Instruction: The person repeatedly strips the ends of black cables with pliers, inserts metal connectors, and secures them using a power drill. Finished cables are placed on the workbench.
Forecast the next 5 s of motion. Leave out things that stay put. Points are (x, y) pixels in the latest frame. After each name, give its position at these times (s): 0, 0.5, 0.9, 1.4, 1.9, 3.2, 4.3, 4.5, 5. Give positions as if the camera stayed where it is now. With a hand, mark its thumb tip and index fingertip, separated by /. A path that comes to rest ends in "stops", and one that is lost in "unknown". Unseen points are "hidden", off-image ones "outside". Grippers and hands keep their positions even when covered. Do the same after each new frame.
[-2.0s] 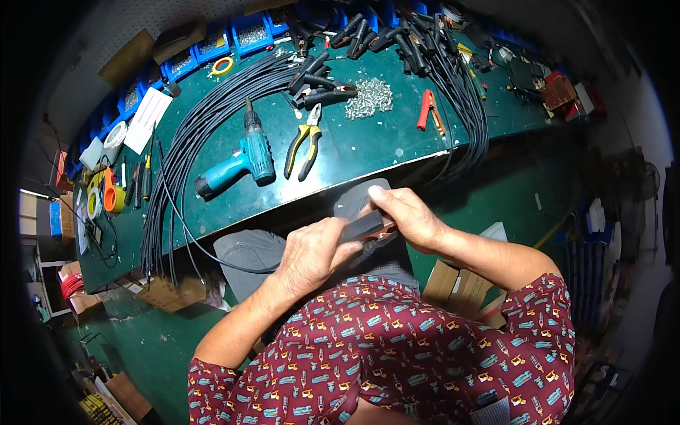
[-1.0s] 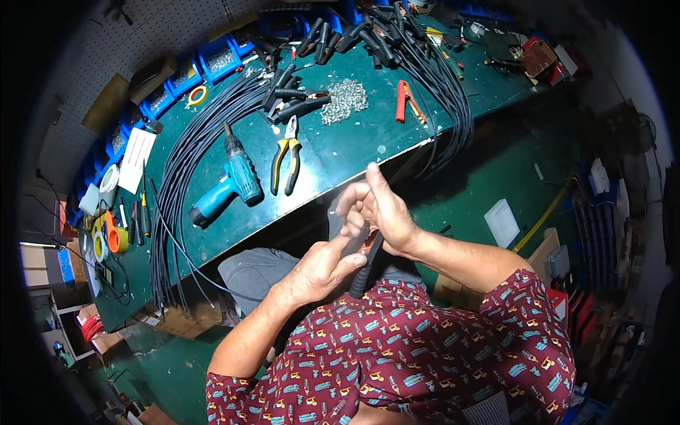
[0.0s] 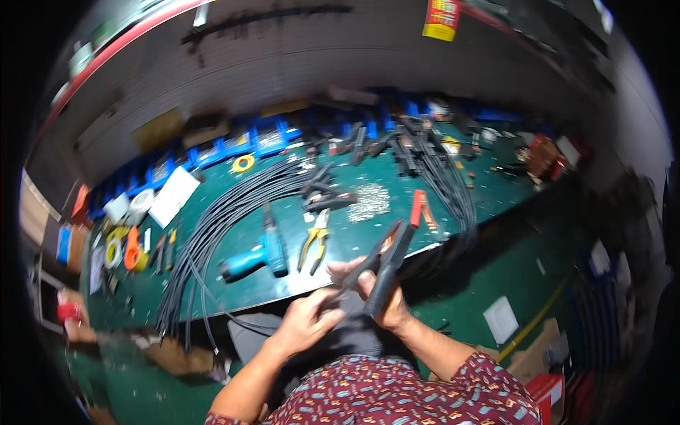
black cable with fitted clamp: (382, 266) (544, 170) (445, 119) hidden hidden hidden hidden hidden hidden
black and copper clamp: (158, 253) (158, 253) (158, 253) (158, 253) (158, 253) (158, 253) (214, 240) (260, 240) (344, 252)
black cable with ring terminal: hidden hidden hidden (205, 302) (205, 302) (263, 302) (274, 281) (280, 295) (301, 325)
black clamp handle sleeve: hidden hidden hidden hidden hidden hidden hidden (263, 248) (323, 260)
left hand: (339, 307)/(334, 304) (337, 322)/(330, 321) (455, 277)/(456, 265) (280, 283)/(279, 275) (171, 261)/(168, 260) (244, 344)/(240, 333) (213, 254)/(220, 256) (256, 257)/(266, 258) (302, 280)/(290, 265)
right hand: (376, 269)/(359, 261) (528, 180)/(527, 175) (469, 131)/(481, 119) (381, 244)/(379, 239) (355, 274)/(352, 271) (290, 201)/(281, 205) (286, 300)/(275, 298) (294, 309)/(286, 306) (342, 231)/(332, 231)

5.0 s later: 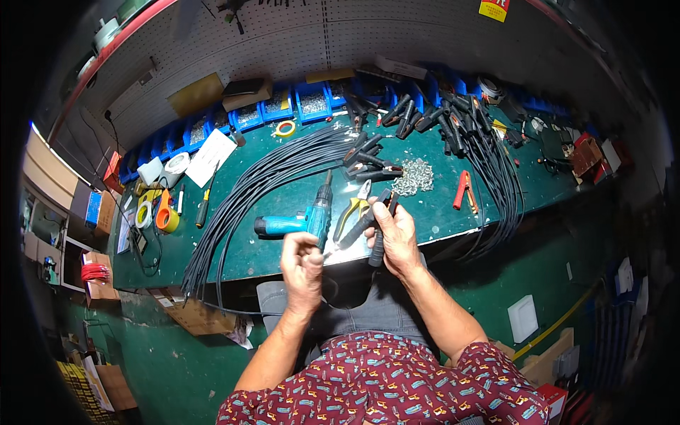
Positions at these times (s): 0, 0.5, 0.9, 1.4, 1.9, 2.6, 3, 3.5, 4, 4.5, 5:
black and copper clamp: (378, 225) (366, 234) (366, 229) (336, 204) (314, 203) (382, 198) (379, 199) (373, 202) (348, 212) (362, 211) (358, 212)
black cable with ring terminal: (327, 297) (335, 305) (337, 305) (322, 281) (329, 274) (301, 312) (295, 313) (289, 313) (335, 305) stops
black clamp handle sleeve: (356, 232) (347, 242) (359, 243) (357, 225) (348, 195) (334, 206) stops
left hand: (332, 251)/(322, 235) (352, 241)/(351, 250) (349, 236)/(342, 250) (327, 214)/(330, 225) (303, 209)/(315, 226) (344, 237)/(344, 236) (361, 246)/(366, 253) (360, 245)/(366, 241) (345, 237)/(353, 241) (346, 245)/(354, 241) (346, 243)/(353, 247)
right hand: (378, 203)/(367, 202) (384, 206)/(355, 218) (375, 218)/(358, 233) (356, 233)/(351, 244) (352, 200)/(365, 183) (403, 176)/(382, 173) (400, 176)/(377, 168) (394, 182)/(379, 167) (350, 217)/(359, 182) (365, 213)/(363, 183) (363, 215)/(362, 182)

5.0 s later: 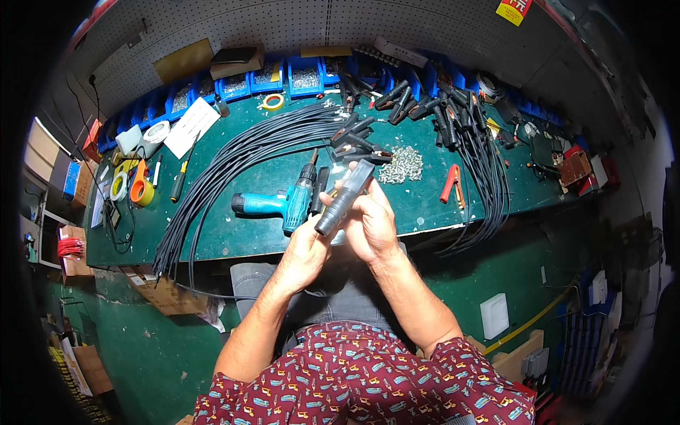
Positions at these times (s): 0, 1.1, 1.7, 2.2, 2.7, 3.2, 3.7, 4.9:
black and copper clamp: (346, 198) (315, 192) (331, 195) (308, 189) (323, 188) (348, 195) (363, 201) (376, 210)
black cable with ring terminal: (312, 293) (319, 291) (315, 295) (247, 300) (248, 299) (254, 299) (256, 300) (275, 298)
left hand: (329, 229)/(336, 234) (320, 224)/(326, 226) (330, 226)/(339, 233) (312, 230)/(320, 238) (326, 225)/(336, 235) (347, 227)/(355, 236) (357, 231)/(364, 240) (370, 241)/(377, 252)
right hand: (350, 201)/(352, 166) (418, 181)/(422, 174) (407, 181)/(406, 179) (339, 222)/(331, 212) (348, 221)/(338, 214) (364, 223)/(356, 214) (373, 223)/(365, 222) (387, 232)/(377, 232)

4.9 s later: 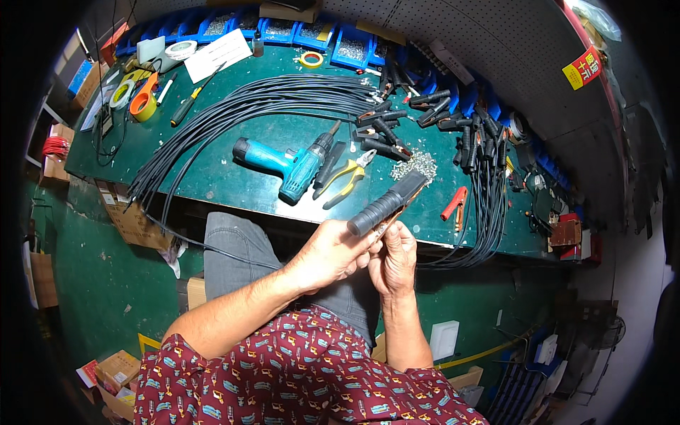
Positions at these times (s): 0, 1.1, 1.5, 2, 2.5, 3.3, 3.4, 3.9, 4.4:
black and copper clamp: (391, 205) (353, 184) (319, 170) (336, 176) (372, 181) (378, 191) (378, 191) (389, 192) (418, 188)
black cable with ring terminal: (255, 263) (328, 267) (315, 264) (322, 262) (258, 259) (251, 267) (251, 267) (252, 265) (309, 266)
left hand: (375, 234)/(376, 248) (351, 210)/(351, 209) (322, 201)/(319, 201) (337, 204)/(336, 197) (353, 203)/(351, 193) (354, 216)/(352, 203) (354, 216)/(352, 203) (363, 223)/(360, 199) (276, 166)/(294, 147)
right hand: (393, 230)/(381, 227) (357, 216)/(350, 199) (433, 182)/(435, 178) (415, 150)/(416, 147) (376, 199)/(375, 193) (360, 218)/(364, 204) (361, 217)/(364, 203) (376, 209)/(370, 192) (407, 208)/(390, 192)

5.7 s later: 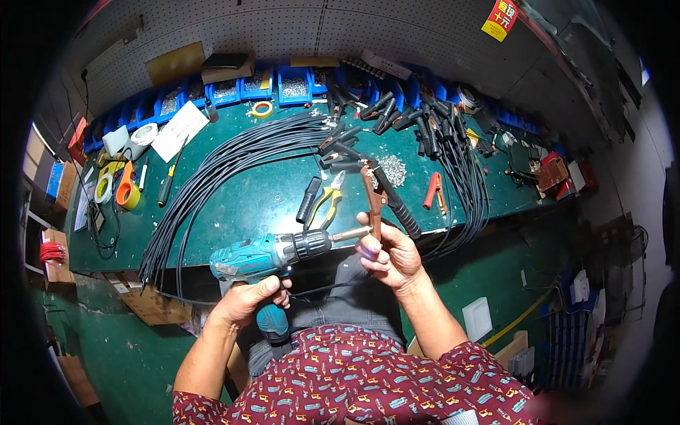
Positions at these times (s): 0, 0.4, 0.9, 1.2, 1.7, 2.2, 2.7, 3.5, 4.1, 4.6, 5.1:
teal cordless drill: (266, 268) (267, 269) (269, 271) (269, 267) (253, 229) (243, 232) stops
black and copper clamp: (382, 200) (376, 204) (379, 211) (371, 212) (424, 183) (433, 183) (358, 223) (438, 193) (396, 194) (380, 198) (357, 215)
black cable with ring terminal: (324, 288) (324, 290) (329, 292) (343, 282) (319, 284) (289, 291) (317, 285) (389, 253) (369, 216) (405, 262) (358, 248)
black clamp handle sleeve: (308, 199) (308, 199) (308, 199) (308, 199) (308, 199) (308, 199) (308, 199) (319, 181) (327, 222) (344, 226) (342, 247)
left hand: (275, 281)/(287, 282) (276, 282)/(286, 288) (276, 283)/(289, 291) (264, 273)/(289, 285) (249, 245)/(246, 217) (171, 290)/(169, 297) (279, 219)/(288, 225) (301, 197)/(300, 192) (298, 218)/(302, 209) (323, 229)/(323, 217) (332, 248)/(328, 247)
right hand: (382, 222)/(358, 216) (378, 226)/(352, 222) (382, 228)/(364, 217) (380, 228)/(363, 219) (419, 200)/(408, 191) (422, 196)/(417, 193) (333, 233)/(315, 231) (404, 215)/(402, 211) (391, 220)/(389, 220) (379, 227)/(380, 222) (371, 236)/(368, 226)

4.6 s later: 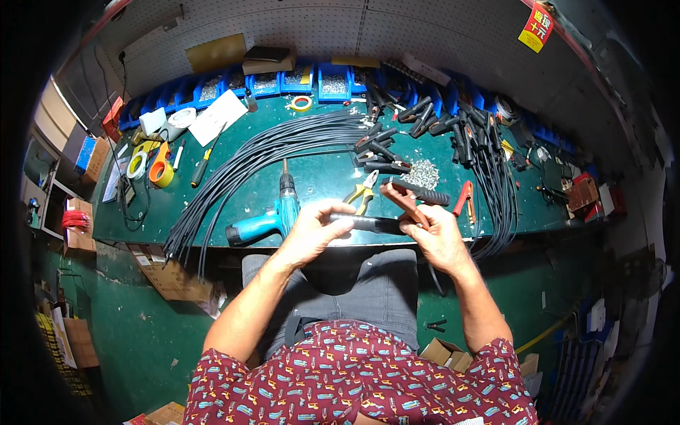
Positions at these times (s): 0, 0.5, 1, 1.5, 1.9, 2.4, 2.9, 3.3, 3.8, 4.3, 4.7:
black and copper clamp: (410, 200) (385, 214) (406, 193) (426, 206) (402, 224) (408, 214) (407, 211) (400, 194) (439, 200) (364, 238) (485, 193)
black cable with ring terminal: (427, 266) (383, 247) (399, 250) (397, 231) (389, 253) (398, 252) (402, 253) (398, 250) (306, 245) (352, 267) (403, 235)
black clamp handle sleeve: (372, 224) (368, 245) (372, 243) (359, 233) (354, 259) (368, 259) (385, 257) (388, 239) (385, 232) (338, 259) (326, 260)
left hand: (351, 224)/(352, 213) (358, 244)/(354, 243) (353, 234)/(355, 240) (335, 237)/(340, 239) (335, 257)/(337, 254) (349, 274)/(355, 260) (363, 278)/(370, 260) (373, 253)/(375, 239) (246, 249)/(240, 254) (337, 270)/(335, 270) (319, 278)/(313, 274)
right hand: (406, 228)/(407, 223) (398, 237)/(395, 227) (396, 213)/(391, 201) (411, 228)/(416, 231) (411, 243)/(418, 236) (408, 238)/(415, 236) (409, 238)/(416, 238) (394, 216)/(400, 222) (422, 220)/(426, 219) (362, 250)/(368, 240) (458, 198)/(466, 200)

